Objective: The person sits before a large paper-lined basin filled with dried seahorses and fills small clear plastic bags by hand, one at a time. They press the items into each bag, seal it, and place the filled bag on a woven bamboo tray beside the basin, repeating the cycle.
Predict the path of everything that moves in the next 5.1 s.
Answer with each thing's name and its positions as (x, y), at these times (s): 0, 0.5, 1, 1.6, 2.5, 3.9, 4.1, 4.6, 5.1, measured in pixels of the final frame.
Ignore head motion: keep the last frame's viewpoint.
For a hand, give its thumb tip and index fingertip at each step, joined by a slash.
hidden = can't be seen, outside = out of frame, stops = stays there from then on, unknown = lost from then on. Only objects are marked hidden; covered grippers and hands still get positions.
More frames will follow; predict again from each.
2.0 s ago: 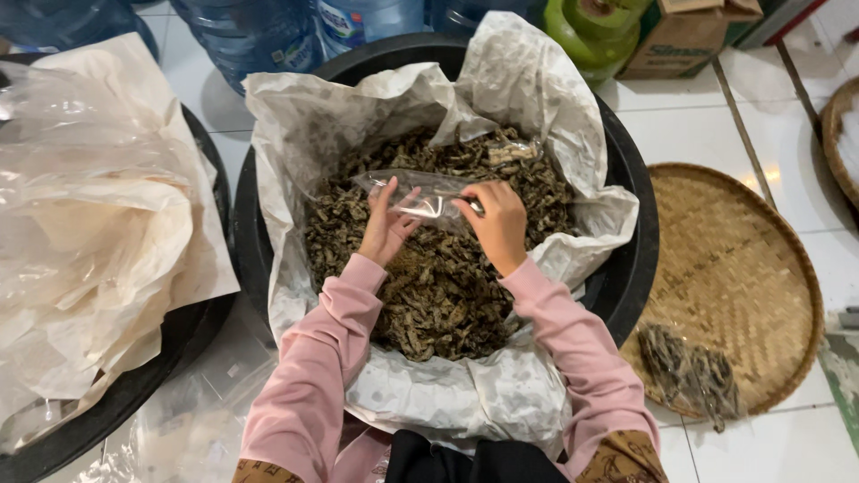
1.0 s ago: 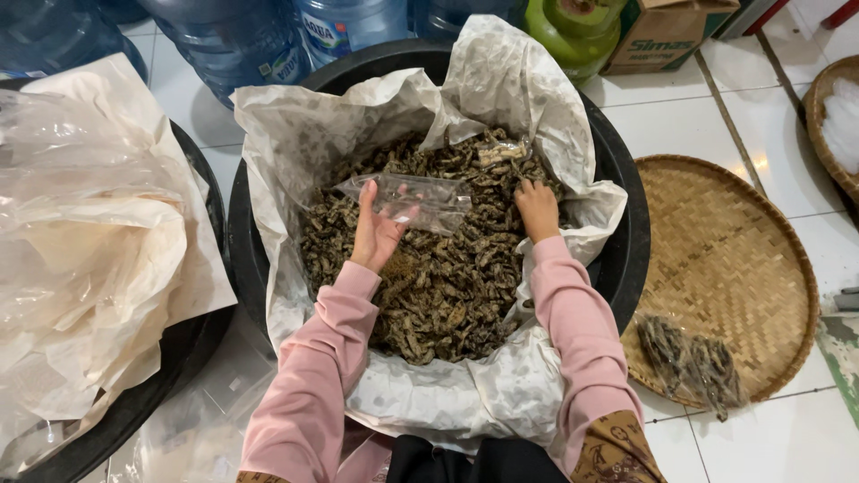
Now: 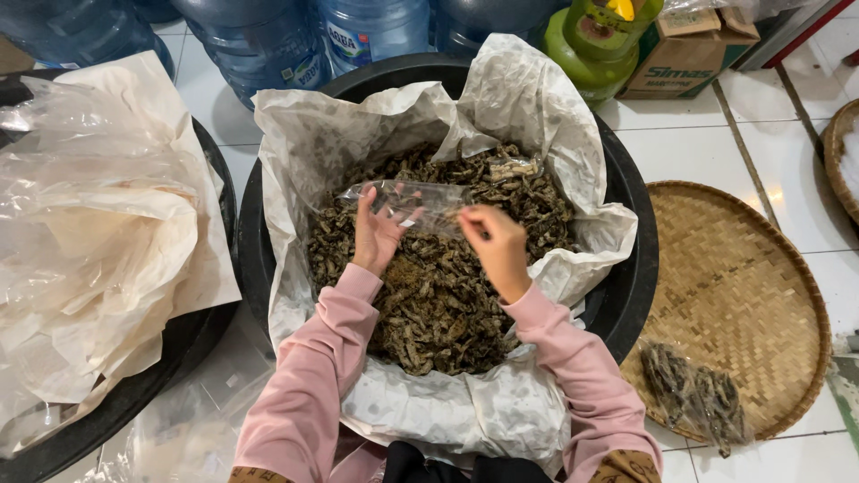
dried seahorse: hidden hidden hidden hidden hidden hidden hidden (509, 190) (435, 218)
left hand: (374, 191)/(375, 181) (381, 192)/(394, 186) (367, 192)/(394, 197) (356, 192)/(380, 195) (354, 190)/(377, 190) (357, 193)/(379, 194) (359, 194)/(382, 196) (349, 193)/(375, 192) (361, 192)/(388, 188)
right hand: (460, 218)/(464, 216) (434, 257)/(407, 243) (443, 243)/(432, 232) (530, 237)/(523, 237) (462, 219)/(460, 211) (527, 257)/(522, 239) (520, 266)/(518, 249) (509, 195)/(512, 200) (451, 227)/(450, 211)

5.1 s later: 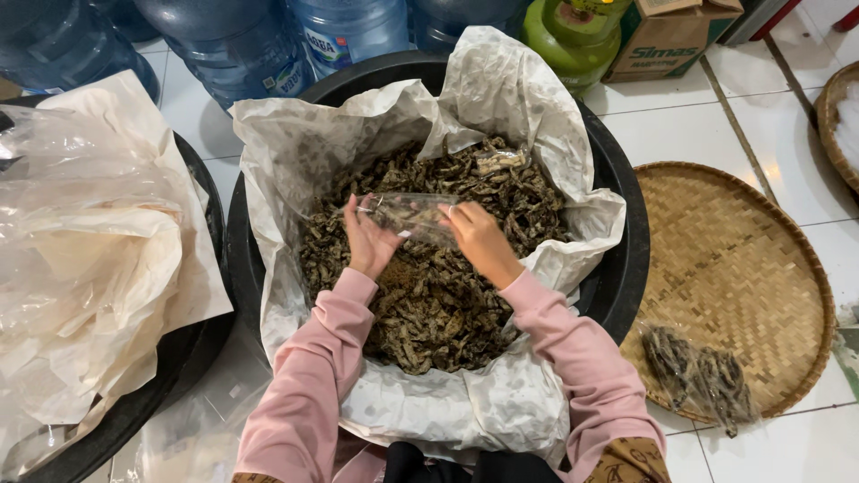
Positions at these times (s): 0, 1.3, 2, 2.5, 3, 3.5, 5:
small clear plastic bag: (407, 216) (385, 205) (390, 205) (400, 214) (404, 219) (387, 202) (405, 209)
dried seahorse: hidden hidden (490, 199) (422, 223) hidden hidden hidden
left hand: (349, 195)/(378, 190) (320, 202)/(343, 191) (326, 196)/(348, 188) (340, 197)/(362, 191) (355, 194)/(382, 195) (330, 197)/(360, 191) (350, 191)/(366, 189)
right hand: (441, 224)/(439, 208) (504, 234)/(494, 216) (482, 198)/(488, 193) (440, 232)/(437, 224) (448, 227)/(433, 214) (541, 193)/(531, 190) (470, 214)/(457, 194)

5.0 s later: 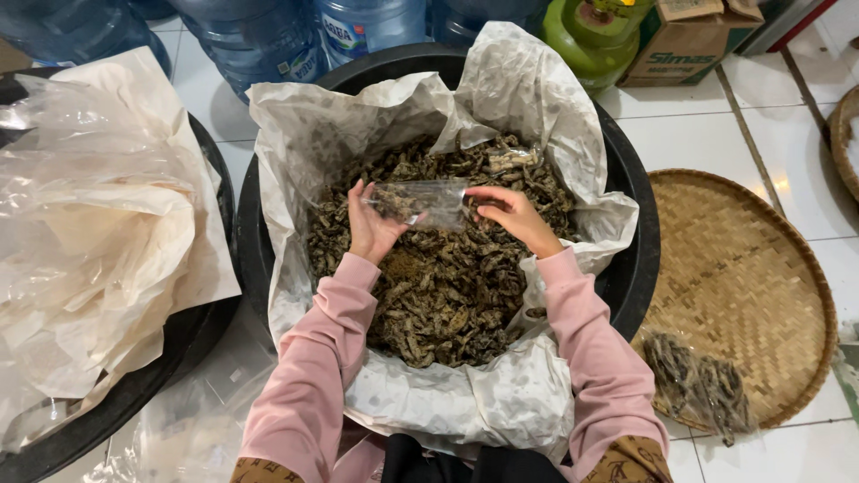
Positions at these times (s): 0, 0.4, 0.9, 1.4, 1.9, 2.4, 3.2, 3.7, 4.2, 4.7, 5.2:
small clear plastic bag: (415, 203) (413, 201) (418, 205) (429, 209) (427, 206) (424, 206) (429, 206) (423, 197) (429, 202) (434, 209) (425, 208)
left hand: (361, 181)/(375, 180) (357, 182)/(377, 171) (376, 185)/(398, 166) (400, 192)/(423, 194) (409, 195)/(425, 199) (402, 194)/(415, 195) (421, 205)/(431, 203) (401, 191)/(414, 190) (421, 201)/(430, 205) (427, 206)/(443, 205) (416, 204)/(429, 202)
right hand: (479, 211)/(468, 190) (449, 227)/(432, 210) (435, 230)/(427, 212) (426, 234)/(424, 219) (433, 232)/(426, 214) (430, 232)/(418, 214) (451, 240)/(428, 218) (438, 240)/(416, 224) (446, 238)/(423, 221) (442, 233)/(422, 210) (449, 231)/(435, 206)

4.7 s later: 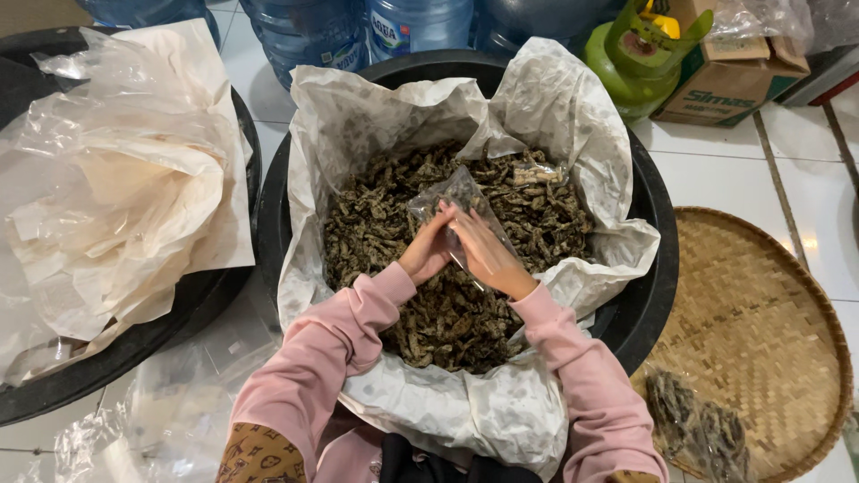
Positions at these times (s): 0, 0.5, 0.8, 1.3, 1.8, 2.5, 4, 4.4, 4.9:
small clear plastic bag: (456, 213) (447, 211) (447, 215) (439, 207) (440, 205) (433, 194) (437, 213) stops
left hand: (450, 209)/(465, 211) (439, 206)/(451, 206) (443, 210)/(454, 213) (419, 191)/(434, 188) (414, 188)/(430, 185) (406, 177)/(425, 176) (417, 191)/(434, 194) (437, 203)/(444, 204) (415, 192)/(423, 194)
right hand: (460, 238)/(444, 213) (467, 238)/(457, 210) (461, 246)/(456, 209) (562, 219)/(548, 217) (586, 223)/(584, 222) (566, 221)/(566, 221) (466, 238)/(459, 223) (477, 230)/(472, 209) (505, 220)/(491, 218)

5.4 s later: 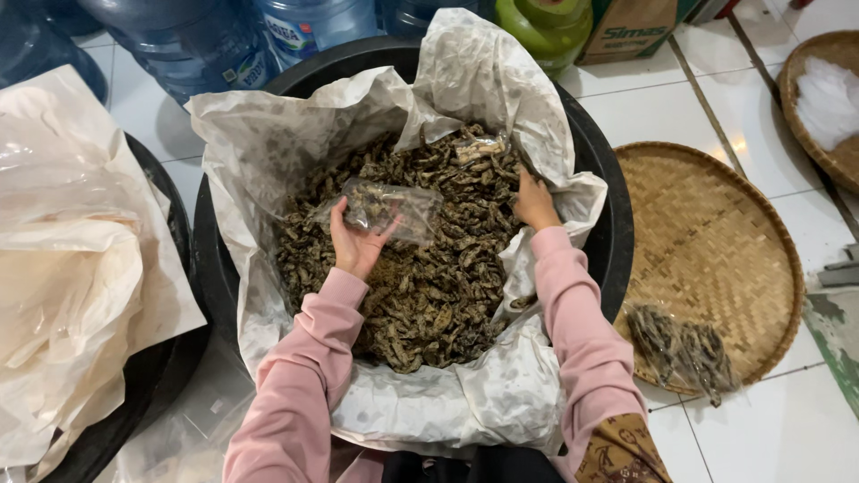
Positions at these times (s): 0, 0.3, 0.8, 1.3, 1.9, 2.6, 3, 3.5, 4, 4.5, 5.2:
small clear plastic bag: (385, 211) (397, 215) (386, 206) (374, 199) (372, 203) (387, 210) (391, 215) (367, 208) (371, 209) (370, 203) (391, 220)
dried seahorse: hidden hidden (476, 150) (443, 178) (397, 213) hidden hidden hidden hidden hidden hidden
left hand: (344, 198)/(362, 194) (351, 197)/(371, 192) (340, 194)/(362, 187) (326, 194)/(348, 185) (331, 190)/(362, 177) (353, 195)/(382, 185) (366, 204)/(394, 200) (330, 194)/(354, 183) (331, 193)/(358, 182) (330, 190)/(357, 178) (358, 192)/(380, 192)
right hand: (518, 196)/(519, 155) (509, 193)/(514, 173) (500, 169)/(493, 151) (464, 174)/(468, 161) (409, 229)/(407, 219) (414, 243)/(389, 222) (398, 253)/(382, 235) (463, 200)/(453, 199) (450, 233)/(461, 225) (452, 185)/(455, 177) (426, 220)/(419, 209)

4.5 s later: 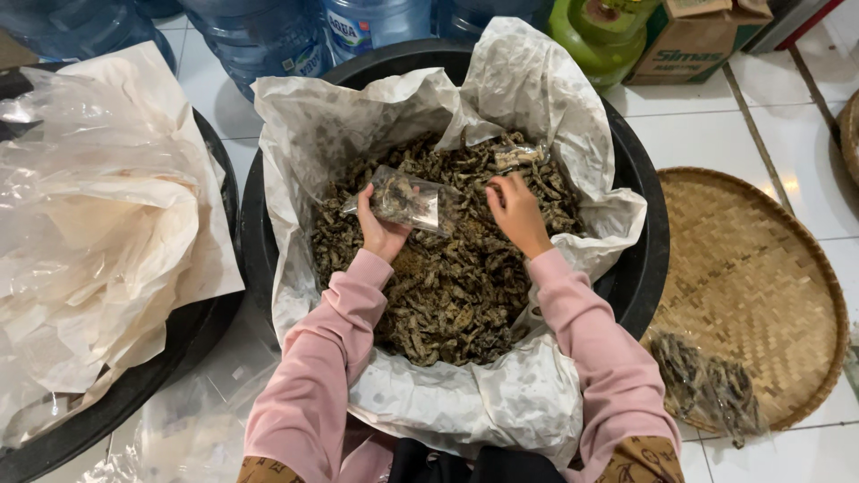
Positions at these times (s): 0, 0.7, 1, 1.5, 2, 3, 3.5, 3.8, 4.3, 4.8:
small clear plastic bag: (407, 200) (425, 218) (428, 213) (417, 214) (422, 204) (423, 200) (418, 194) (415, 189) (406, 187) (427, 195)
dried seahorse: hidden hidden hidden hidden hidden hidden hidden hidden (478, 178) (439, 204)
left hand: (370, 182)/(397, 174) (396, 188)/(417, 191) (397, 184)/(414, 188) (405, 190)/(415, 193) (408, 194)/(421, 193) (409, 193)/(417, 190) (398, 184)/(405, 185) (397, 179)/(406, 178) (389, 177)/(400, 176) (415, 186)/(430, 186)
right hand: (488, 191)/(493, 183) (459, 222)/(454, 210) (435, 232)/(434, 207) (438, 229)/(443, 212) (462, 214)/(460, 207) (485, 194)/(479, 192) (462, 240)/(444, 233) (462, 243)/(457, 237) (500, 180)/(497, 175) (456, 222)/(454, 213)

